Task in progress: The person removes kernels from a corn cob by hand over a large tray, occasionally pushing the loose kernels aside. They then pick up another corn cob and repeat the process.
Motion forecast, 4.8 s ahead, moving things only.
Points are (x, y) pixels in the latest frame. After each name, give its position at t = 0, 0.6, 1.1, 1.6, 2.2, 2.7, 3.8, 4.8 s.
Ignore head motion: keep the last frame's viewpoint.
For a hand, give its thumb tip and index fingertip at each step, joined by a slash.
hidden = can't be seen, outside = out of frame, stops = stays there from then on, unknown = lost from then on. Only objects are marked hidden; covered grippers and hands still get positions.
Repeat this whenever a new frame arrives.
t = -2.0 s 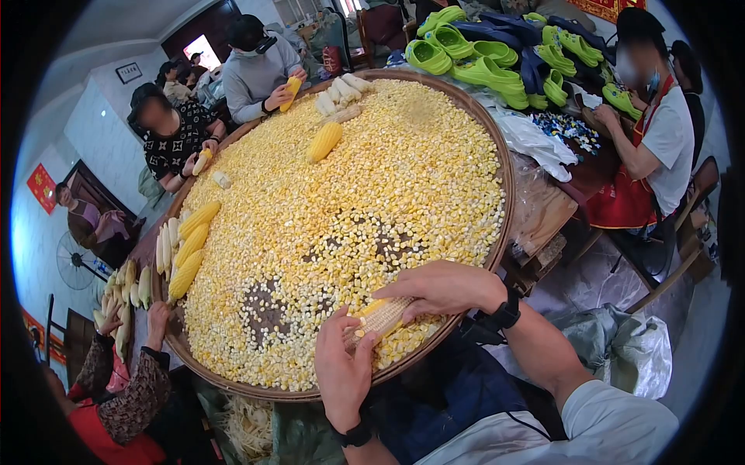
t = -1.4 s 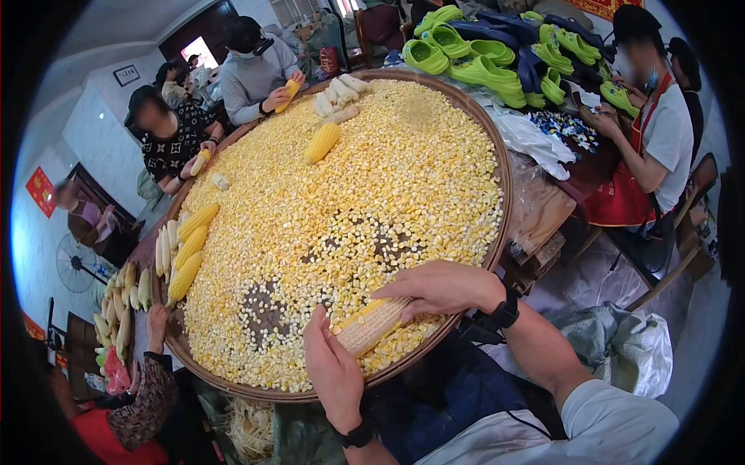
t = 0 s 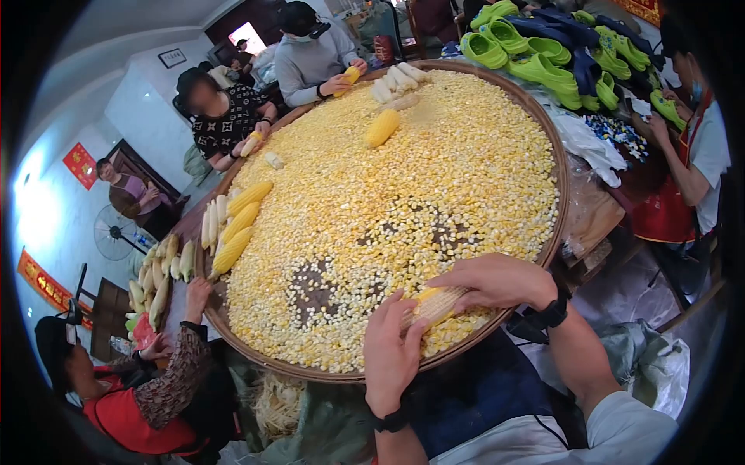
partly shelled yellow corn cob: (431, 308) (433, 304) (429, 307) (429, 307) (427, 307) (388, 295) (288, 365) (349, 284)
left hand: (420, 322)/(413, 306) (421, 320)/(415, 295) (420, 321)/(411, 305) (425, 322)/(410, 296) (427, 327)/(405, 297) (383, 324)/(352, 300) (303, 377)/(273, 366) (346, 313)/(319, 289)
right hand: (456, 312)/(433, 283) (458, 312)/(433, 283) (458, 312)/(434, 283) (457, 311)/(434, 283) (455, 315)/(434, 282) (455, 293)/(437, 263) (325, 315)/(306, 307) (324, 225)/(336, 228)

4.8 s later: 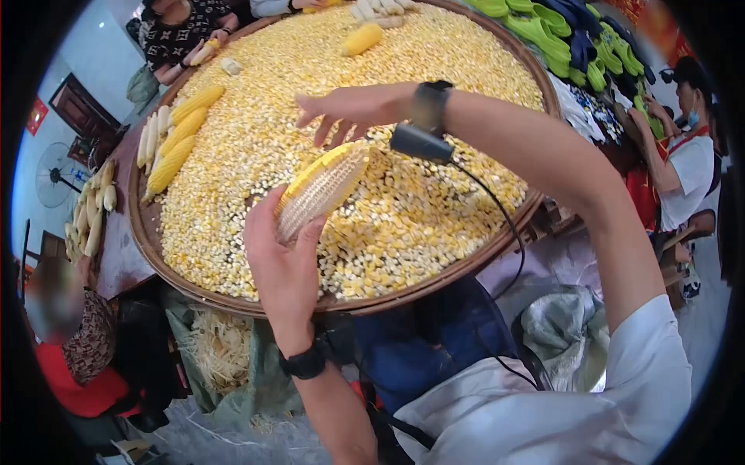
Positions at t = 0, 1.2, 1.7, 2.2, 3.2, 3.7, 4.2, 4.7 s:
partly shelled yellow corn cob: (322, 188) (404, 223) (407, 225) (404, 228) (410, 227) (406, 229) (407, 231) (412, 228)
left hand: (315, 227)/(282, 193) (386, 243)/(378, 211) (394, 247)/(388, 211) (395, 247)/(386, 221) (386, 245)/(389, 216) (390, 250)/(387, 230) (389, 252)/(384, 235) (401, 253)/(397, 219)
right hand: (296, 116)/(303, 128) (439, 235)/(428, 205) (440, 240)/(422, 204) (439, 236)/(423, 209) (438, 234)/(424, 209) (439, 236)/(422, 211) (441, 237)/(431, 216) (440, 236)/(429, 215)

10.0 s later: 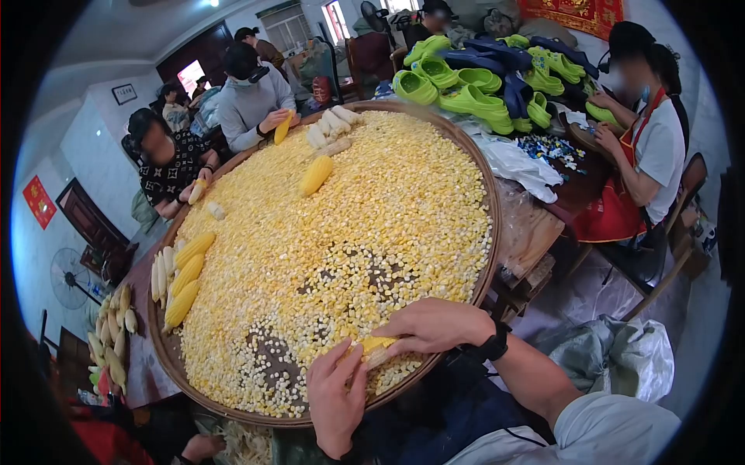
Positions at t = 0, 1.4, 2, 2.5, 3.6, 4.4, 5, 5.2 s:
left hand: (363, 370)/(358, 350) (366, 369)/(362, 348) (367, 371)/(361, 354) (370, 371)/(366, 354) (371, 372)/(367, 351) (373, 362)/(368, 350) (377, 360)/(371, 344) (374, 363)/(368, 349)

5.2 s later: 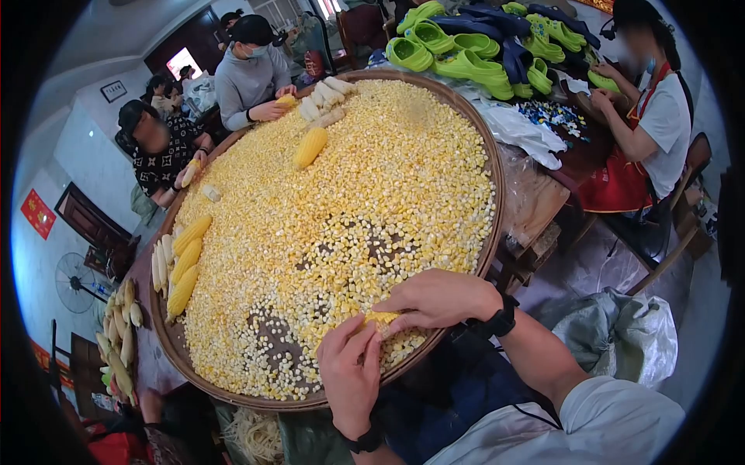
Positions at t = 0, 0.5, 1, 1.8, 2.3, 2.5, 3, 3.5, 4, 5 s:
partly shelled yellow corn cob: (375, 324) (374, 325) (377, 327) (375, 325) (374, 326) (376, 325) (377, 325) (376, 325) (358, 335) (357, 332)

